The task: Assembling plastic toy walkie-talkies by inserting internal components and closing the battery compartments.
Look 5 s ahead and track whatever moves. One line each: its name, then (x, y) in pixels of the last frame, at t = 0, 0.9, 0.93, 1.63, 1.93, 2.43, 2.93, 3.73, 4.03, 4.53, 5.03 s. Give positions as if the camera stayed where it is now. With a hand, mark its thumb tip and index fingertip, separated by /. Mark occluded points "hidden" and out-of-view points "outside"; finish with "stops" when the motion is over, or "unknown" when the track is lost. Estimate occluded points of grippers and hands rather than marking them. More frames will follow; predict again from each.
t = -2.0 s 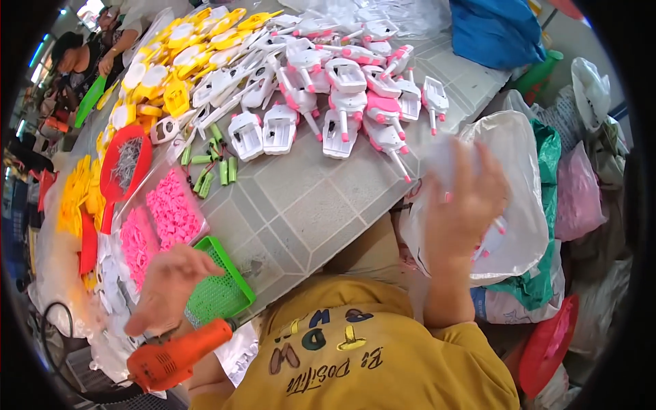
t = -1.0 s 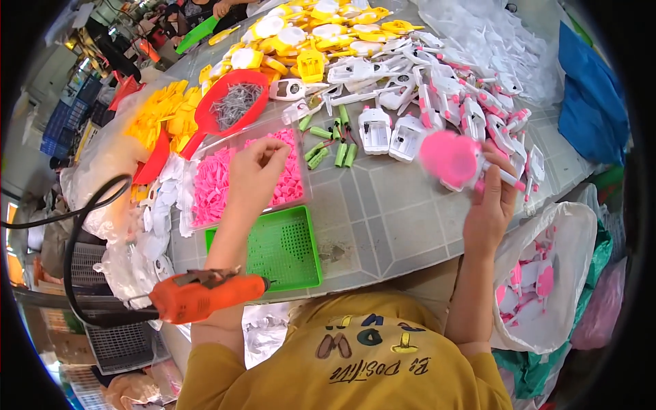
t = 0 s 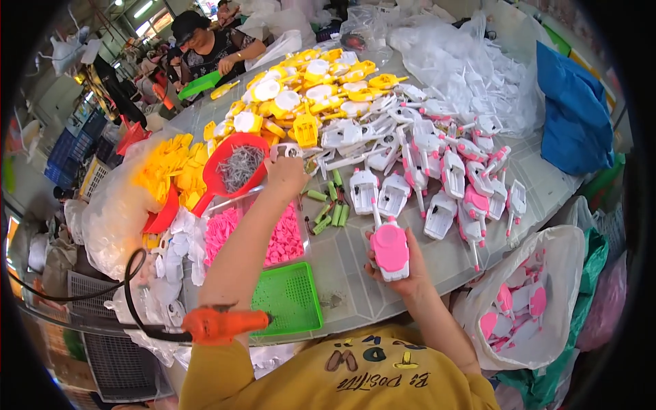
white and pink toy walkie-talkie: (391, 251) (383, 251) (382, 252) (384, 251) (391, 245) (384, 245) (379, 244) (393, 249) (395, 249) (391, 250) (394, 255)
left hand: (307, 177)/(298, 170) (310, 169)/(307, 158) (308, 166)/(305, 155) (319, 204)/(319, 203) (332, 194)/(342, 183) (323, 219)/(330, 203) (359, 264)/(357, 236) (364, 267)/(374, 253) (368, 265)/(369, 255) stops
right hand: (407, 226)/(371, 232) (400, 231)/(366, 238) (400, 232)/(366, 239) (400, 234)/(368, 238) (412, 230)/(375, 230) (405, 233)/(380, 221) (395, 231)/(385, 219) (385, 255)/(395, 226) (384, 253)/(392, 231) (382, 255)/(389, 235) (383, 255)/(385, 238)

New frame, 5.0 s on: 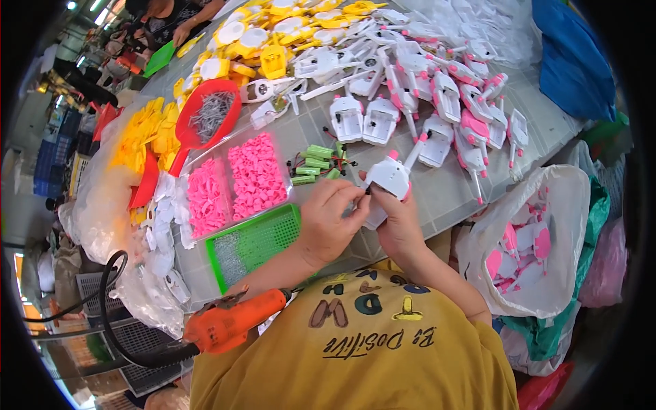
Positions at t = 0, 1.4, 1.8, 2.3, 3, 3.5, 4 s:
white and pink toy walkie-talkie: (385, 187) (403, 182) (398, 176) (398, 177) (400, 179) (398, 179) (394, 174)
left hand: (360, 198)/(357, 191) (324, 160)/(328, 149) (363, 190)/(364, 179) stops
right hand: (374, 187)/(374, 169) (395, 180)/(401, 159) (389, 173)/(394, 153) (386, 175)/(390, 155) (386, 176)/(392, 158) stops

